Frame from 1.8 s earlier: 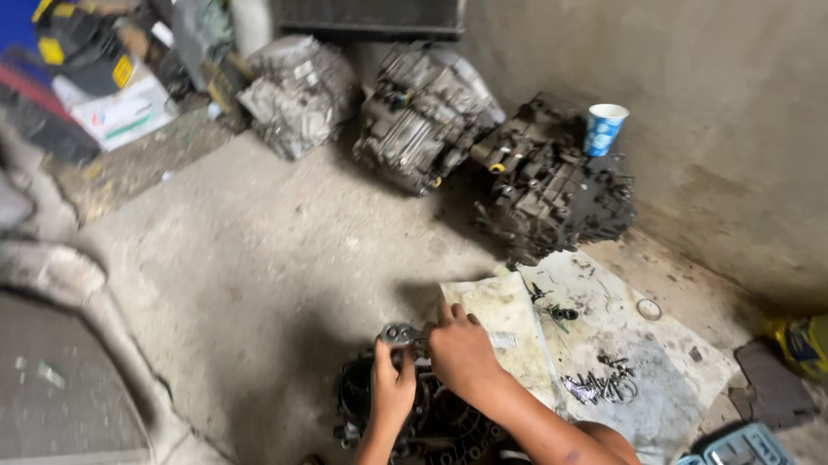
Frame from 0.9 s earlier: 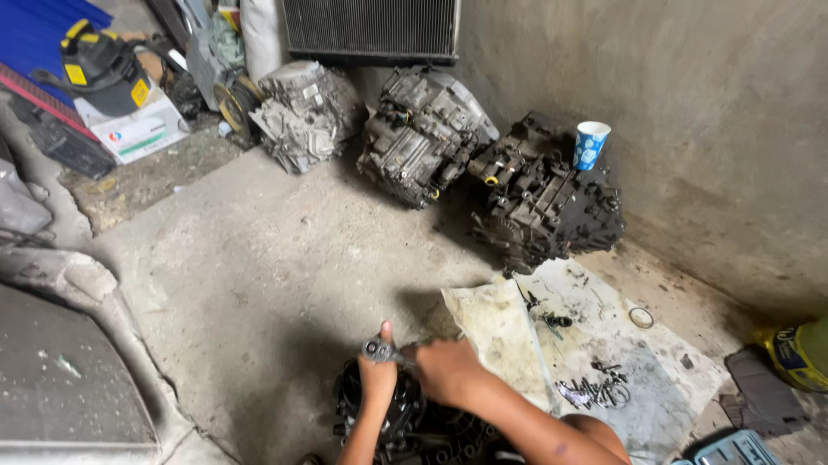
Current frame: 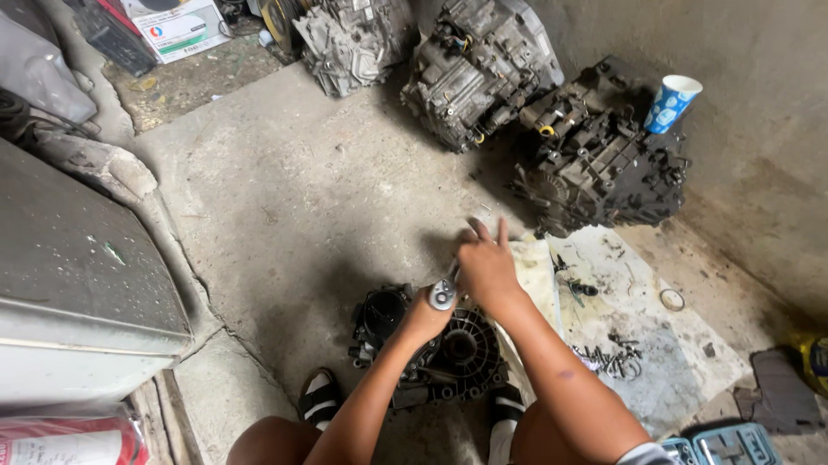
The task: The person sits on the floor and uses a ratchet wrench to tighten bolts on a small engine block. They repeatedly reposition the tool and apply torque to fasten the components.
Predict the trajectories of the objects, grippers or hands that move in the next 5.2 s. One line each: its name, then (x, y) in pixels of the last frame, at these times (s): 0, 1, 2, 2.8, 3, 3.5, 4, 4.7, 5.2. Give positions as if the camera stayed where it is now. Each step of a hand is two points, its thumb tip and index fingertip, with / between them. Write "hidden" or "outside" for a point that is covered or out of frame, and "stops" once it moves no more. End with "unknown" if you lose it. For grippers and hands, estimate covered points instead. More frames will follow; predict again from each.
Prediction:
chrome ratchet wrench: (462, 261) (468, 272) (437, 352) (488, 301) (475, 312) (453, 252) (468, 254) (470, 251) (480, 263)
left hand: (452, 294)/(451, 292) (438, 276)/(442, 287) (444, 270)/(444, 293) (448, 282)/(450, 284) (442, 264)/(441, 291) (448, 285)/(449, 288) (453, 289)/(438, 269) (450, 269)/(448, 272) (453, 271)/(443, 273)
right hand: (463, 270)/(454, 261) (462, 291)/(457, 269) (433, 342)/(447, 346) (470, 308)/(476, 303) (466, 318)/(467, 318) (458, 271)/(443, 250) (463, 269)/(461, 255) (476, 248)/(474, 243) (489, 267)/(495, 269)

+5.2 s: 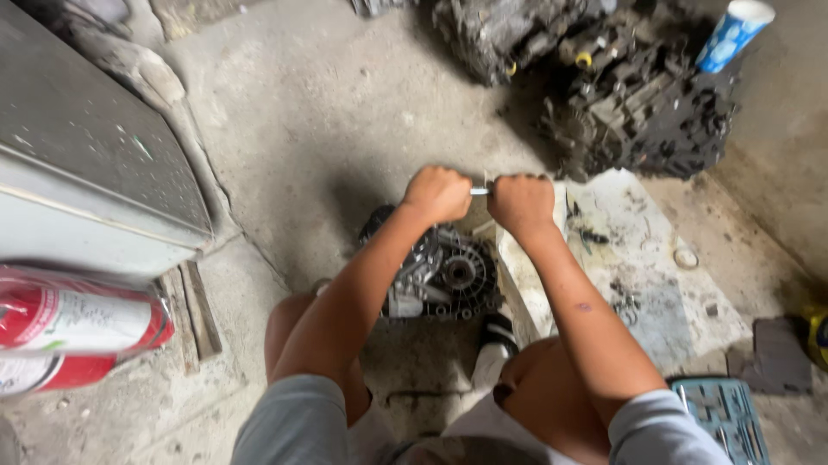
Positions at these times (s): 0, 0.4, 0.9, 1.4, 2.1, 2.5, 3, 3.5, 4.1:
chrome ratchet wrench: (492, 191) (489, 201) (498, 199) (494, 216) (484, 223) (461, 192) (475, 229) (468, 204) (456, 281)
left hand: (463, 196)/(452, 198) (460, 203)/(448, 204) (464, 198)/(457, 201) (461, 225)/(451, 230) (454, 229)/(442, 227) (467, 245)/(448, 226) (442, 202)/(443, 223) (462, 228)/(458, 236) (448, 207)/(448, 237)
right hand: (500, 196)/(506, 199) (504, 207)/(508, 215) (501, 204)/(511, 208) (499, 223)/(508, 224) (482, 238)/(499, 235) (477, 187)/(458, 176) (476, 238)/(484, 241) (472, 212)/(468, 202) (454, 288)/(470, 284)

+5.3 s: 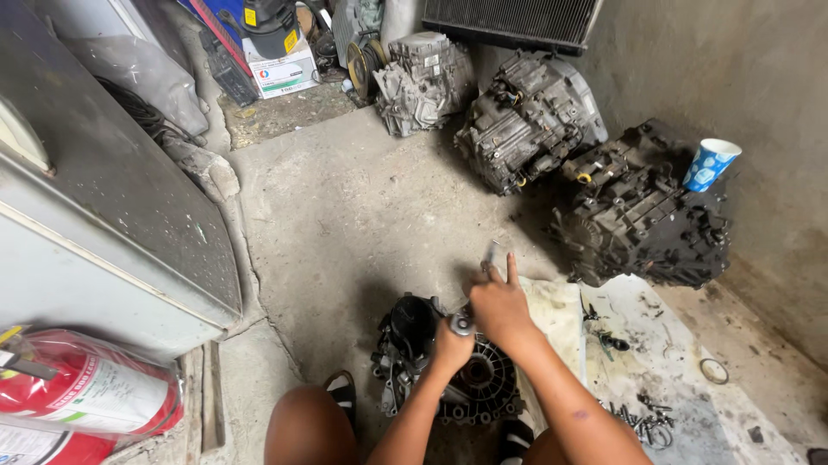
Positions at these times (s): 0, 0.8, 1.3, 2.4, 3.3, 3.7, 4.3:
chrome ratchet wrench: (476, 289) (467, 277) (489, 341) (466, 286) (486, 340) (506, 309) (493, 334)
left hand: (475, 317)/(470, 318) (479, 304)/(478, 309) (474, 299)/(469, 309) (474, 316)/(471, 321) (463, 290)/(468, 315) (482, 325)/(482, 325) (468, 304)/(470, 321)
right hand: (484, 307)/(476, 297) (473, 284)/(457, 274) (490, 351)/(494, 352) (477, 303)/(468, 297) (487, 344)/(493, 353) (498, 321)/(483, 314) (492, 344)/(491, 341)

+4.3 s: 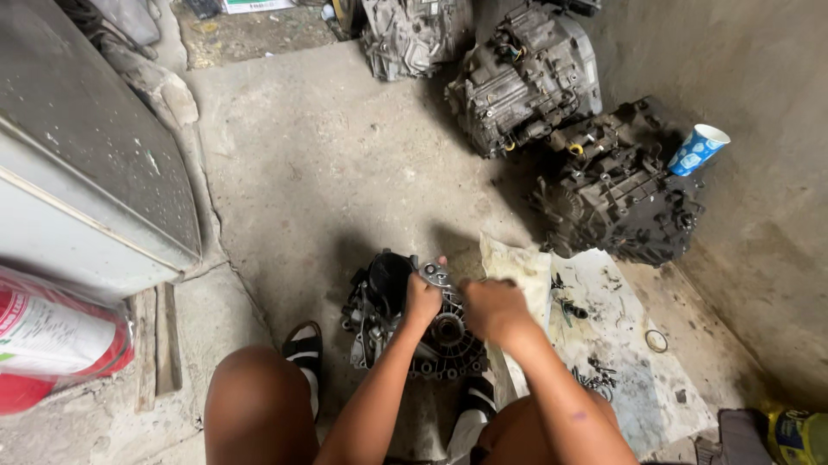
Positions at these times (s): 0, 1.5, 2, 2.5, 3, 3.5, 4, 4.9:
chrome ratchet wrench: (471, 297) (466, 317) (473, 310) (458, 250) (485, 279) (456, 328) (470, 277) (452, 335)
left hand: (447, 266)/(448, 282) (452, 279)/(441, 281) (451, 271)/(450, 277) (459, 284)/(455, 290) (460, 284)/(458, 288) (466, 265)/(466, 284) (444, 277)/(442, 283) (459, 266)/(459, 284)
right hand: (471, 308)/(469, 305) (459, 316)/(463, 318) (476, 314)/(470, 306) (466, 265)/(455, 255) (487, 283)/(481, 284) (451, 341)/(472, 352) (482, 280)/(473, 275) (453, 342)/(470, 349)

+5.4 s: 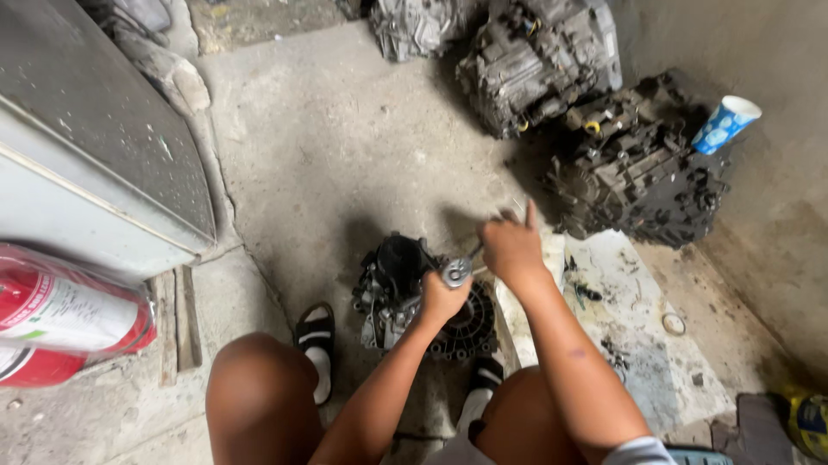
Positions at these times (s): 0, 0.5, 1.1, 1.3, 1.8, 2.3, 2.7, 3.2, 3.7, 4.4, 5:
chrome ratchet wrench: (481, 245) (481, 311) (457, 312) (496, 287) (463, 305) (471, 241) (491, 299) (468, 241) (497, 287) (496, 293) (495, 296)
left hand: (468, 271)/(463, 276) (462, 258)/(461, 282) (463, 246)/(461, 266) (466, 263)/(459, 274) (452, 244)/(449, 267) (460, 267)/(459, 270) (465, 256)/(460, 269) (456, 275)/(451, 275) (456, 258)/(456, 253) (454, 251)/(459, 249) (447, 248)/(449, 253)
right hand: (493, 254)/(484, 249) (484, 324)/(495, 328) (457, 336)/(477, 341) (489, 300)/(488, 295) (468, 324)/(480, 322) (481, 236)/(480, 233) (505, 316)/(504, 319) (483, 237)/(473, 233) (505, 287)/(513, 292) (473, 287)/(508, 303) (468, 290)/(503, 310)

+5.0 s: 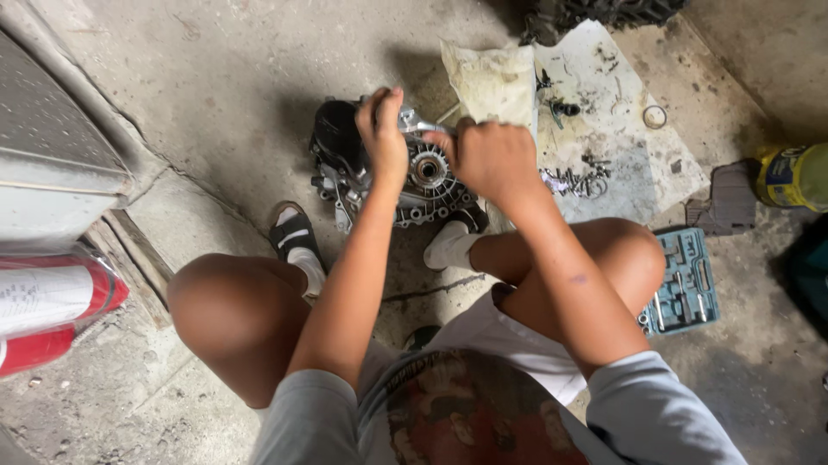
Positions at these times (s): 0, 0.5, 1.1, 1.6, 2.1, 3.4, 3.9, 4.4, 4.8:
chrome ratchet wrench: (461, 136) (459, 163) (460, 156) (451, 152) (449, 153) (446, 159) (451, 143) (450, 94) (453, 94)
left hand: (392, 92)/(396, 99) (398, 109)/(401, 118) (422, 192)/(418, 189) (476, 251)/(469, 258) (483, 263)/(474, 262) (454, 250)/(490, 273) (375, 116)/(384, 105) (410, 92)/(411, 111) (404, 111)/(410, 118)
right hand: (426, 137)/(472, 149) (429, 152)/(470, 173) (439, 156)/(477, 171) (430, 152)/(470, 165) (426, 154)/(467, 168) (425, 160)/(461, 175) (434, 157)/(462, 154) (440, 78)/(465, 79) (450, 80)/(466, 88)

